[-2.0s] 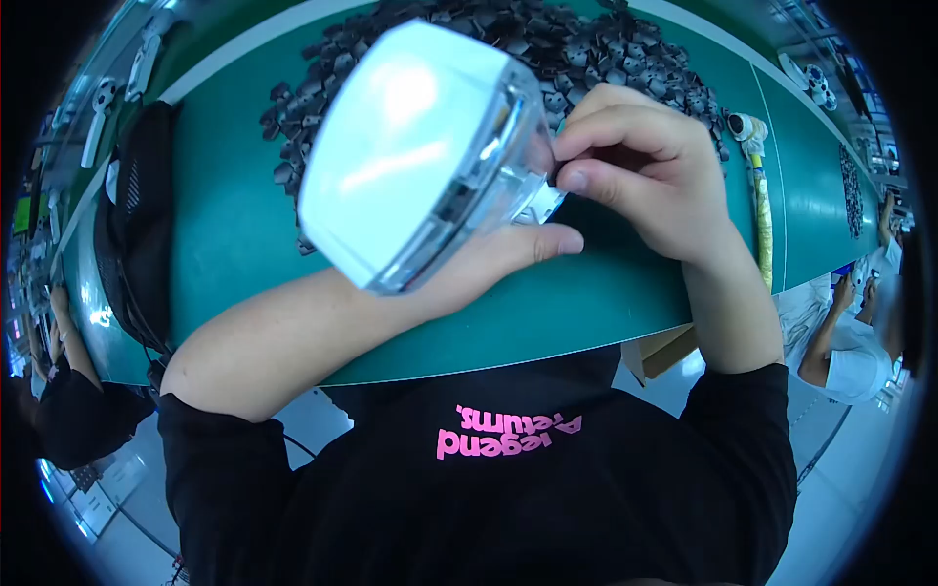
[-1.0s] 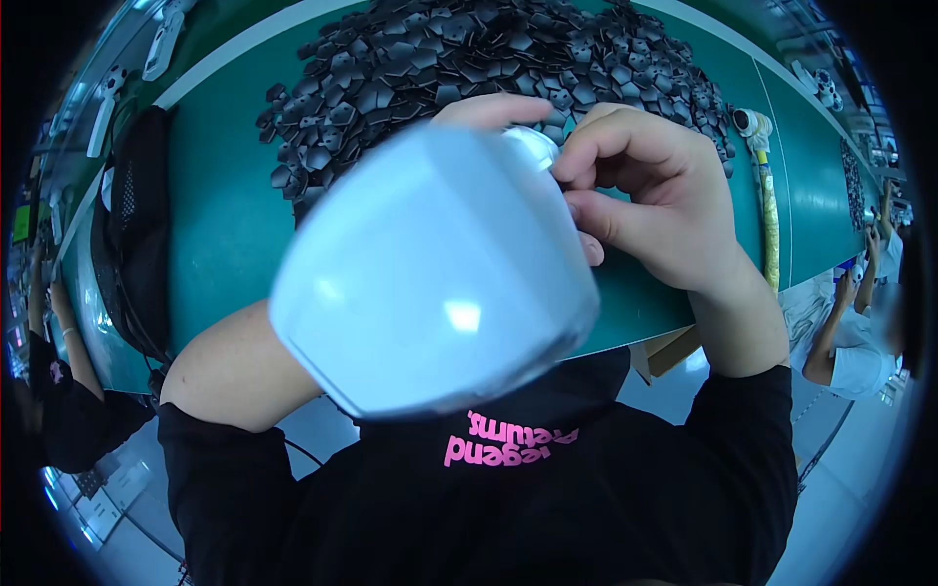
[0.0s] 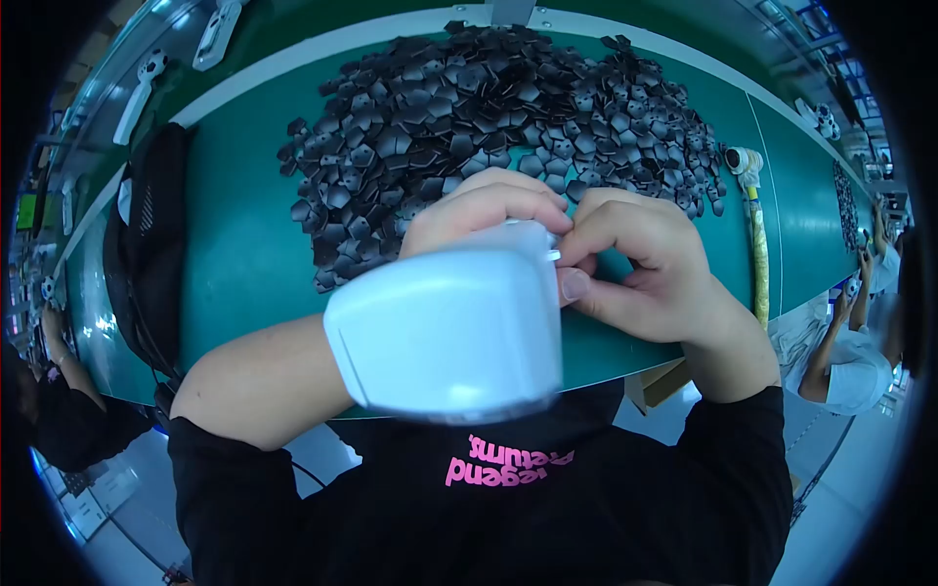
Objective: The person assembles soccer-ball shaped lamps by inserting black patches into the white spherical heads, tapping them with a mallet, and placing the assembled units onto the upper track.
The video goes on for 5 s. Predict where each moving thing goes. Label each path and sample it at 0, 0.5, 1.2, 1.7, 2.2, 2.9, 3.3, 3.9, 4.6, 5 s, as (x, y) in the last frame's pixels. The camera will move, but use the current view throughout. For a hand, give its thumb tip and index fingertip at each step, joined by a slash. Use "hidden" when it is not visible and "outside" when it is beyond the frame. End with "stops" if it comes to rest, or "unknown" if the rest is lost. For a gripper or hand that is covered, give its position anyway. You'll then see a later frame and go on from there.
white soccer-ball lamp: (469, 300) (423, 215) (484, 358) (509, 388) (509, 380) (502, 202) (490, 178) (512, 165) (529, 173) (530, 171)
black pentagon patch: hidden hidden hidden hidden hidden hidden (586, 96) (571, 229) (564, 232) (564, 251)
left hand: (566, 287)/(558, 226) (565, 262)/(554, 219) (569, 313)/(571, 261) (579, 339)/(576, 297) (571, 324)/(573, 287) (562, 278)/(573, 184) (554, 271)/(565, 177) (563, 269)/(548, 152) (580, 294)/(541, 148) (592, 294)/(547, 167)
right hand: (559, 283)/(561, 262) (556, 313)/(556, 159) (544, 369)/(509, 159) (550, 408)/(508, 182) (552, 389)/(508, 177) (593, 114)/(601, 93) (597, 105)/(605, 91) (584, 238)/(589, 222) (590, 255)/(581, 230) (578, 273)/(586, 250)

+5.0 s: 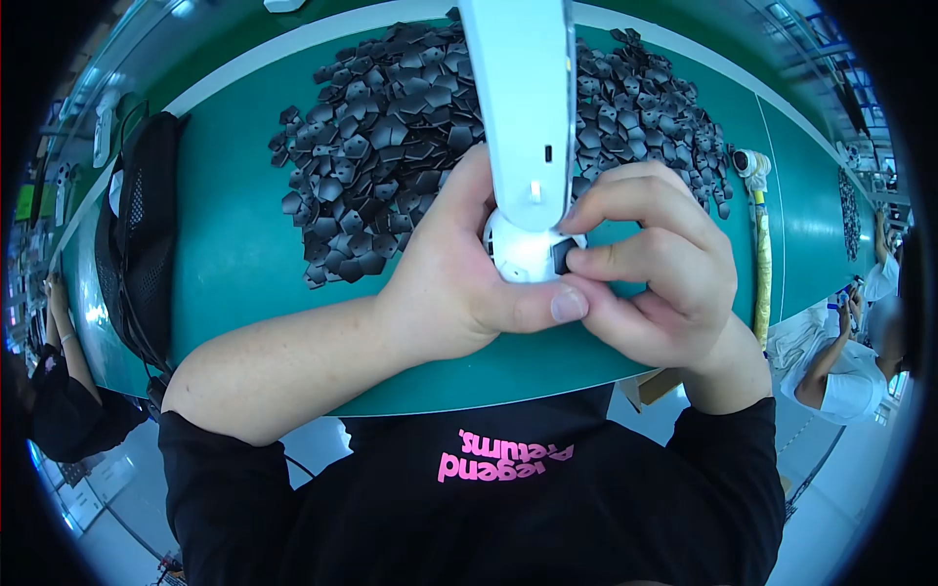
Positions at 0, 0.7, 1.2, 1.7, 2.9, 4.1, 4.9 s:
white soccer-ball lamp: (531, 168) (526, 174) (505, 177) (460, 161) (509, 208) (519, 291) (586, 301)
black pentagon patch: (564, 256) (564, 242) (548, 255) (542, 212) hidden hidden hidden
left hand: (593, 305)/(549, 164) (591, 308)/(544, 157) (579, 284)/(550, 160) (564, 263)/(551, 192) (569, 268)/(556, 190) (491, 359)/(504, 274) (565, 386)/(591, 269)
right hand: (578, 279)/(587, 257) (575, 276)/(587, 255) (569, 290)/(571, 271) (546, 317)/(577, 209) (547, 322)/(493, 170) (770, 151)/(754, 130) (648, 368)/(652, 343)

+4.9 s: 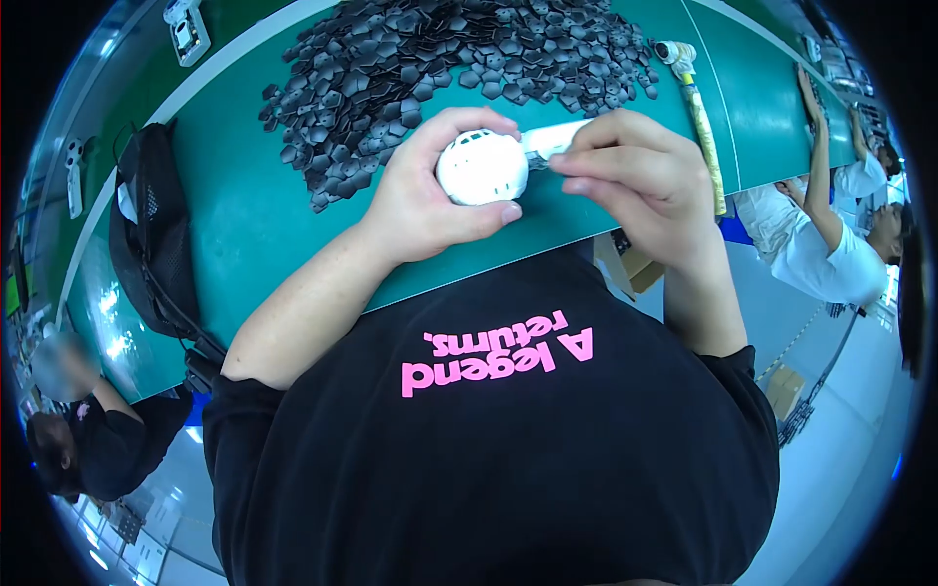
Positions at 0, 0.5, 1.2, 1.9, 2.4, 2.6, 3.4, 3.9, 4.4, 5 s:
white soccer-ball lamp: (513, 154) (496, 165) (488, 163) (479, 180) (453, 156) (480, 145) (526, 199) (522, 193) (522, 195) (512, 190)
black pentagon patch: (554, 166) (475, 192) (467, 208) (467, 192) (468, 177) (532, 161) hidden hidden hidden hidden
black pentagon patch: (622, 152) (622, 152) (622, 152) (622, 152) (622, 152) (624, 151) (538, 185) (523, 182) stops
left hand: (516, 218)/(512, 133) (491, 225)/(492, 139) (485, 223)/(480, 147) (496, 230)/(486, 160) (474, 215)/(442, 89) (508, 186)/(487, 69) (548, 208)/(543, 129) (548, 206)/(539, 136) (549, 192)/(538, 146) (540, 188)/(530, 142)
right hand: (570, 188)/(557, 162) (497, 196)/(471, 189) (488, 215)/(469, 200) (461, 223)/(456, 138) (631, 131)/(627, 115) (631, 153)/(630, 140) (557, 186)/(560, 174) (548, 179)/(544, 172) (521, 202)/(490, 100) (510, 165)/(480, 106)

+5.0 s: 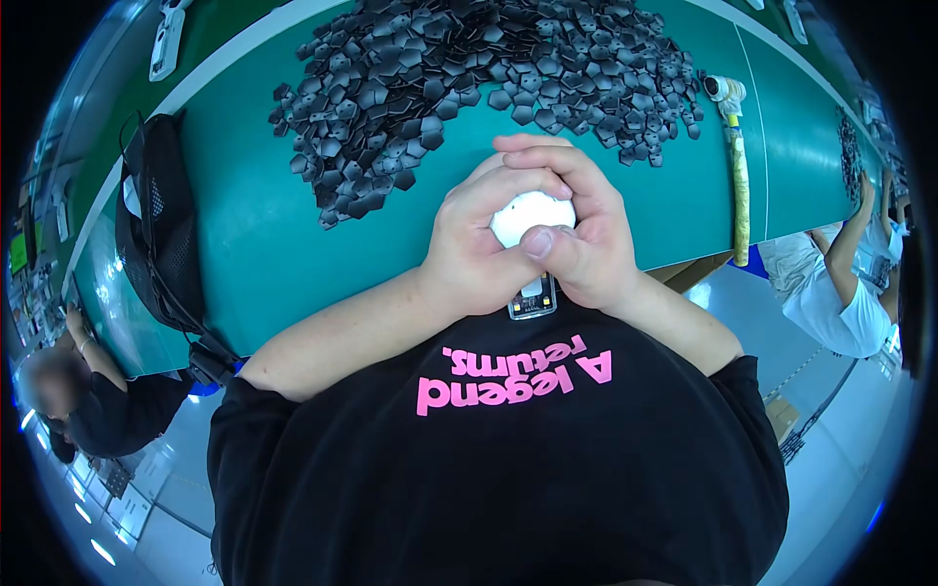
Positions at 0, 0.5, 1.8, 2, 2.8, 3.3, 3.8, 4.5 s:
white soccer-ball lamp: outside outside outside hidden (591, 167) (485, 127) (398, 103) (438, 109)
black pentagon patch: hidden hidden hidden hidden hidden hidden (549, 90) (503, 180)
left hand: (562, 246)/(559, 194) (489, 232)/(504, 140) (524, 195)/(522, 155) (526, 198)/(526, 164) (496, 224)/(537, 201) (541, 277)/(536, 149) (493, 171)/(465, 91) (520, 198)/(504, 123)
right hand: (533, 239)/(508, 146) (495, 288)/(529, 162) unknown

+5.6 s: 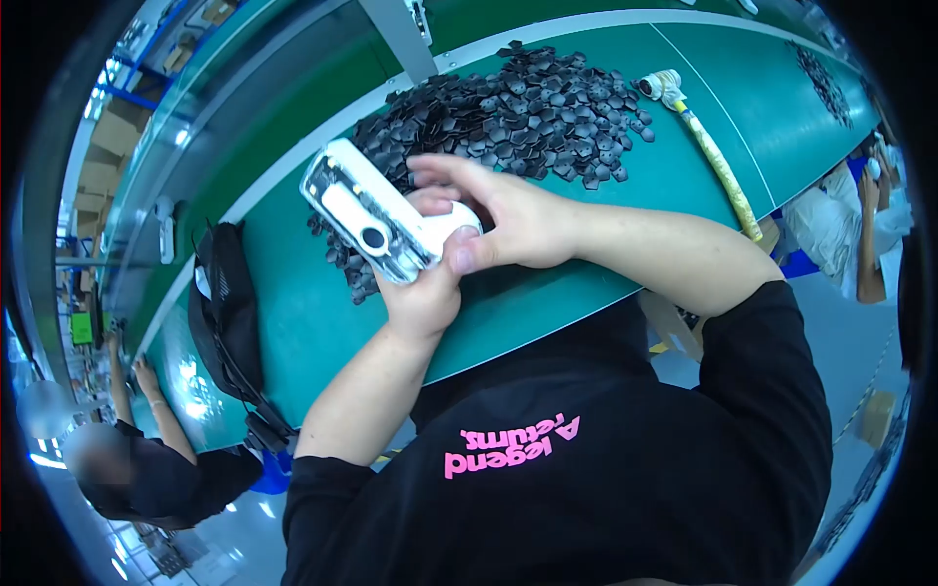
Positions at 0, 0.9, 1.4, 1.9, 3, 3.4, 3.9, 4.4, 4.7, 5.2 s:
white soccer-ball lamp: (388, 223) (388, 211) (383, 204) (364, 203) (369, 207) (364, 216) (371, 225) (397, 191) (422, 178) (389, 186)
black pentagon patch: hidden (438, 228) (429, 205) (409, 199) (411, 222) (408, 237) (425, 248) hidden hidden hidden
black pentagon patch: hidden hidden hidden (454, 170) (450, 209) (450, 222) hidden hidden hidden hidden
left hand: (468, 235)/(444, 207) (463, 220)/(441, 184) (464, 216)/(425, 176) (443, 207)/(403, 168) (457, 225)/(379, 176) (460, 234)/(372, 178) (481, 240)/(404, 183) (455, 222)/(409, 172) (472, 219)/(442, 173) (455, 213)/(429, 170)
right hand: (445, 259)/(421, 160) (490, 131)/(482, 102) (477, 129)/(476, 123) (463, 169)/(456, 159) (447, 215)/(442, 201) (440, 223)/(425, 159) (450, 218)/(391, 187) (469, 139)/(462, 107) (495, 102)/(488, 80) (487, 138)/(488, 125)

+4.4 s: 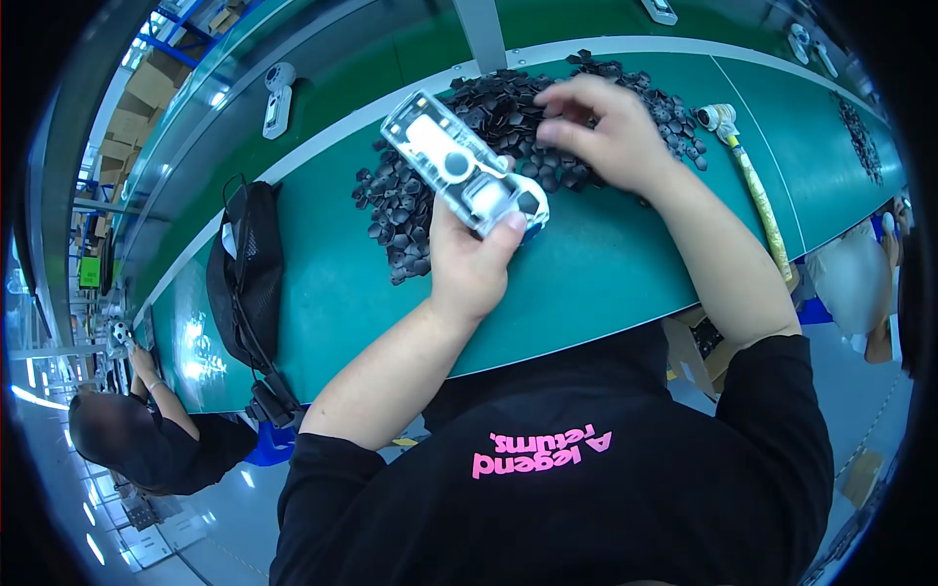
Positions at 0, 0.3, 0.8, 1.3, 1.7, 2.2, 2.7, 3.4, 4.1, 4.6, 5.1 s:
white soccer-ball lamp: (469, 173) (493, 166) (459, 168) (442, 163) (456, 196) (457, 207) (451, 211) (457, 227) stops
black pentagon patch: hidden hidden hidden (529, 164) (523, 200) (526, 219) hidden hidden hidden hidden hidden
left hand: (525, 215)/(482, 157) (538, 215)/(512, 165) (524, 206)/(499, 159) (510, 199)/(466, 149) (542, 225)/(510, 164) (549, 236)/(511, 162) (532, 218)/(518, 180) (551, 247)/(524, 195) (545, 241)/(515, 194) (521, 223)/(509, 187) (529, 271)/(519, 183)
right hand: (543, 137)/(537, 104) (564, 106)/(560, 83) (557, 139)/(559, 126) (536, 170)/(530, 165) (529, 202)/(530, 188) (530, 220)/(521, 178) (518, 235)/(498, 145) (518, 263)/(479, 174) (528, 260)/(477, 181) (523, 279)/(479, 176) (519, 261)/(481, 179)

